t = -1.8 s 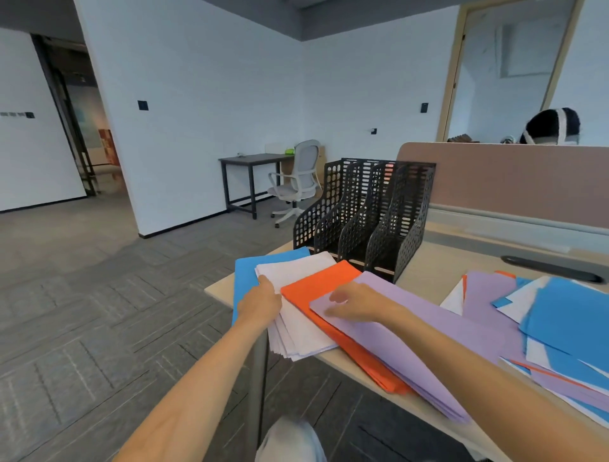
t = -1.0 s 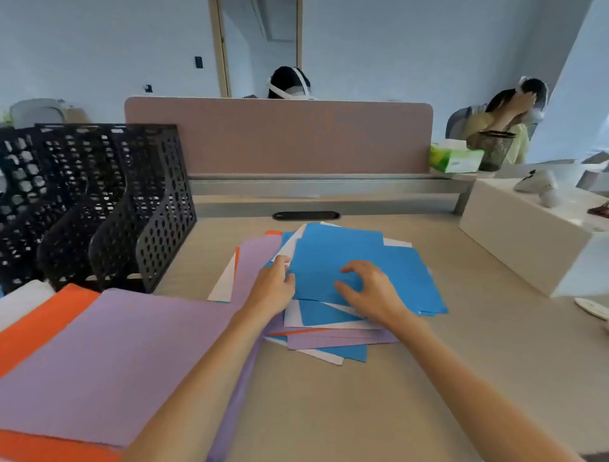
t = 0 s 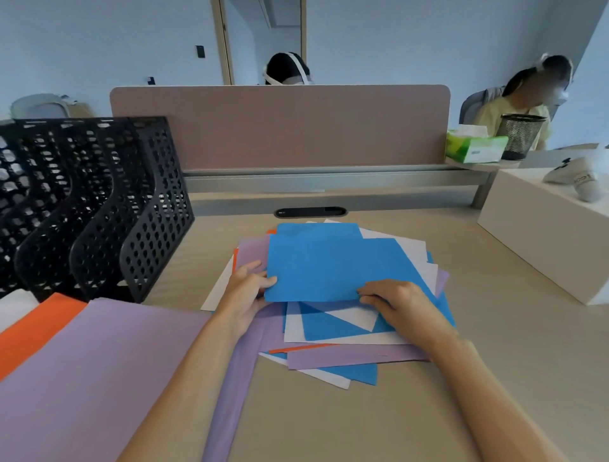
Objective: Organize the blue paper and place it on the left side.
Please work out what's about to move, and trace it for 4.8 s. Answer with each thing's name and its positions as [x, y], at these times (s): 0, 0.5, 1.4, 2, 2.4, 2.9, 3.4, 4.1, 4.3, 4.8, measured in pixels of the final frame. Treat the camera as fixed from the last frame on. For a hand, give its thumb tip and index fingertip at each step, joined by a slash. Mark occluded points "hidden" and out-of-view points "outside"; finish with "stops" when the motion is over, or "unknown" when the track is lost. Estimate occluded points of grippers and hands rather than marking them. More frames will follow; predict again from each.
blue paper sheets: [338, 269] [335, 251] [347, 282] [370, 229] [321, 224] outside outside outside outside outside
thick white paper stack: [14, 307] [14, 307] [14, 307] [14, 307] [14, 307] [14, 307] [14, 307] outside outside outside
orange paper stack: [33, 333] [33, 333] [33, 333] [33, 333] [33, 333] [33, 333] [33, 333] [94, 295] [94, 297] [69, 320]
purple paper stack: [105, 376] [105, 376] [105, 376] [105, 376] [105, 376] [105, 376] [105, 376] [163, 376] [167, 366] [155, 366]
left hand: [275, 280]/[263, 261] [271, 275]/[279, 271] [308, 279]/[308, 259] [329, 271]/[318, 234] [259, 255]/[265, 265] outside outside outside outside outside
right hand: [363, 297]/[360, 299] [395, 259]/[401, 264] [398, 278]/[409, 274] [407, 267]/[414, 247] [386, 259]/[383, 253] [81, 382]/[81, 352] outside outside outside outside

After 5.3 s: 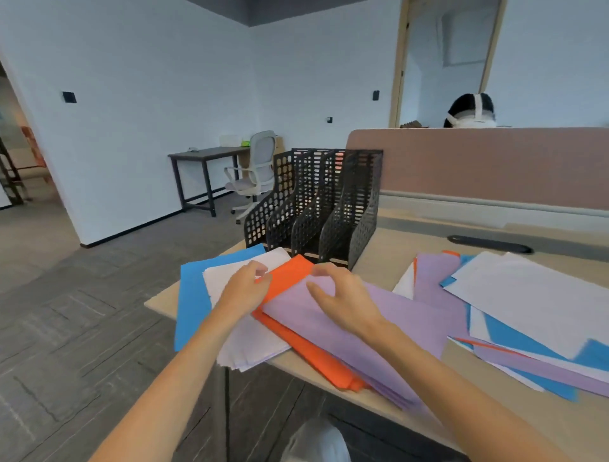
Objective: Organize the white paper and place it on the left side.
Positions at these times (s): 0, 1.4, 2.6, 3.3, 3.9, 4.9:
white paper sheets: [538, 300] [561, 297] [565, 311] outside [484, 244] [192, 335]
left hand: [267, 271]/[267, 269] [465, 277]/[466, 264] [519, 288]/[520, 269] [554, 231]/[561, 218] [432, 236]/[438, 232] [139, 334]/[156, 326]
right hand: [310, 282]/[311, 268] [599, 333]/[604, 330] [607, 318]/outside outside [546, 247]/[545, 240] [293, 346]/[287, 305]

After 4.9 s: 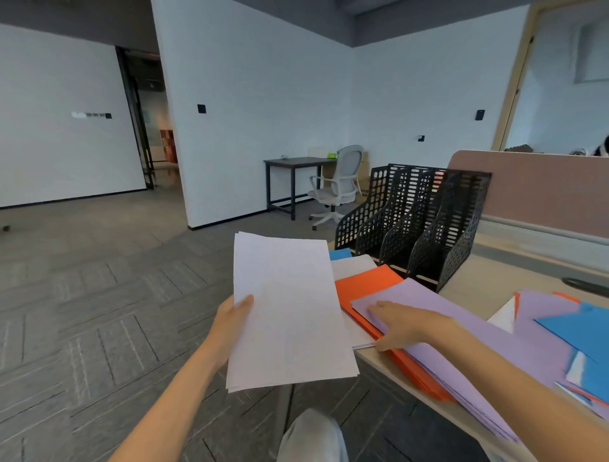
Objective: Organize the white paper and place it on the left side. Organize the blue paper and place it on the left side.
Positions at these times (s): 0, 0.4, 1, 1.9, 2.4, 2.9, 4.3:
white paper sheets: [288, 310] [303, 310] [355, 305] [395, 267] stops
blue paper sheets: [582, 333] [582, 333] [582, 333] [582, 333] [582, 333] outside outside
orange paper stack: [362, 291] [373, 286] [416, 289] [350, 293] stops
purple paper stack: [452, 348] [478, 335] [508, 374] [445, 335] stops
left hand: [252, 298]/[263, 295] [264, 299]/[274, 298] [305, 290]/[314, 289] [384, 283]/[387, 280] [595, 365]/[581, 349] outside/[585, 351] [598, 280]/outside
right hand: [373, 342]/[369, 305] [383, 311]/[385, 305] [421, 270]/[423, 269] [434, 295]/[432, 291] outside outside outside

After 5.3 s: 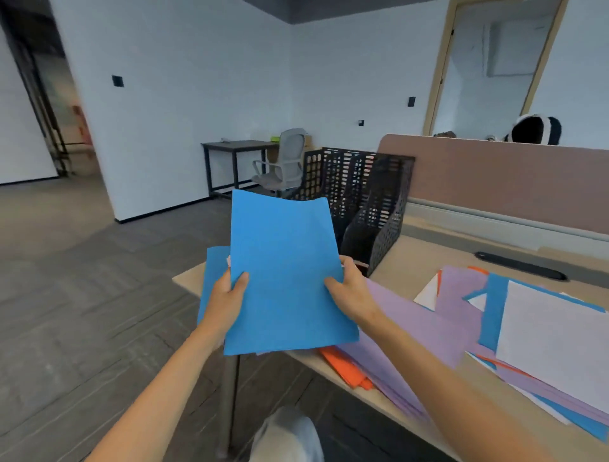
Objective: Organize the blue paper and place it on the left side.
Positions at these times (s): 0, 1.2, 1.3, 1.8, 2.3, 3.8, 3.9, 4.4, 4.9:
white paper sheets: hidden [265, 258] [264, 261] [236, 265] [252, 290] stops
blue paper sheets: [285, 274] [221, 284] [228, 280] [211, 278] [226, 274] stops
blue paper sheets: [493, 310] [493, 310] [493, 310] [493, 310] [493, 310] [549, 334] [536, 333] [532, 303] [509, 295]
orange paper stack: [344, 367] [317, 261] [315, 260] [290, 275] [273, 285] stops
purple paper stack: [409, 343] [390, 324] [386, 318] [372, 316] [363, 319] stops
left hand: [246, 273]/[255, 264] [198, 277]/[209, 274] [206, 273]/[217, 271] [208, 270]/[202, 270] [314, 274]/[321, 273] [481, 305]/[458, 293] [479, 301]/[465, 292] [471, 252]/[471, 251] [451, 279]/[458, 272]
right hand: [326, 280]/[327, 258] [297, 268]/[300, 260] [293, 268]/[297, 263] [249, 312]/[262, 309] [355, 284]/[351, 281] [536, 367]/[555, 344] [522, 373]/[542, 342] [541, 359]/[545, 320] [555, 338]/[548, 322]

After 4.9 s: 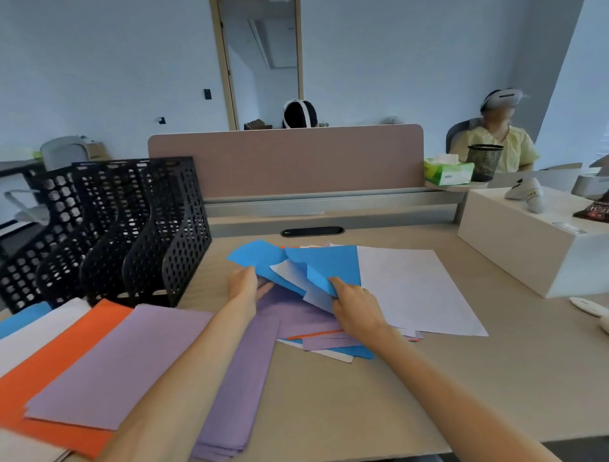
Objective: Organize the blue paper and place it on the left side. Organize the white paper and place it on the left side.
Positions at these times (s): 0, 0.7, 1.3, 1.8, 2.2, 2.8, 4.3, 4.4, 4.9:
white paper sheets: [38, 335] [38, 335] [38, 335] [38, 335] [38, 335] outside outside stops
blue paper sheets: [304, 267] [245, 358] [192, 248] [203, 266] [66, 327] outside outside stops
orange paper stack: [52, 367] [52, 367] [52, 367] [52, 367] [52, 367] [94, 332] [84, 334] stops
purple paper stack: [152, 371] [152, 371] [152, 371] [152, 371] [152, 371] [180, 366] [171, 367] stops
left hand: [257, 272]/[262, 262] [207, 303]/[211, 300] [130, 214]/[123, 191] [159, 269]/[151, 249] outside/[2, 341] outside outside [41, 341]/[52, 331] [291, 294]/[260, 277]
right hand: [337, 291]/[331, 279] [233, 380]/[234, 355] [237, 242]/[248, 224] [238, 283]/[241, 259] [135, 335]/[139, 301] outside [39, 356]/[47, 343] [109, 322]/[112, 314] [336, 321]/[361, 287]

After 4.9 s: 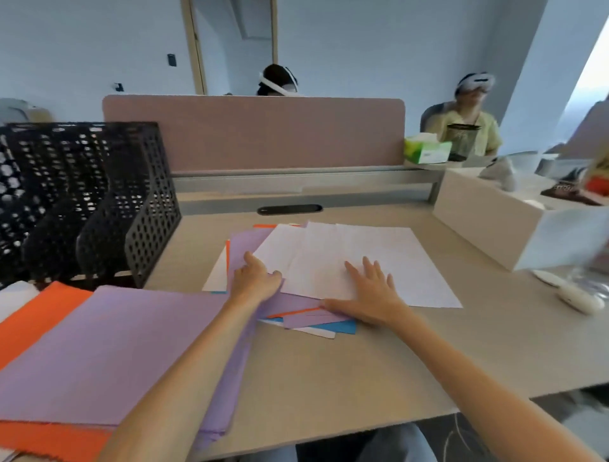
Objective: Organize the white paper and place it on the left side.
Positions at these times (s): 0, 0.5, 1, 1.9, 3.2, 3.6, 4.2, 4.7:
white paper sheets: [347, 264] [354, 255] [349, 278] [361, 179] [119, 300] outside outside outside
orange paper stack: [36, 322] [36, 322] [36, 322] [36, 322] [36, 322] [36, 322] [97, 297] [132, 275]
purple paper stack: [119, 357] [119, 357] [119, 357] [119, 357] [119, 357] [119, 357] [173, 346] [213, 319]
left hand: [275, 272]/[242, 254] [276, 258]/[271, 246] [281, 237]/[270, 244] [316, 154]/[288, 134] [51, 295]/[72, 293] outside outside outside
right hand: [323, 297]/[347, 263] [376, 267]/[382, 276] [371, 266]/[379, 263] [408, 181]/[410, 179] [194, 273]/[193, 263] outside/[22, 374] [24, 438]/[6, 405] [62, 321]/[62, 301]

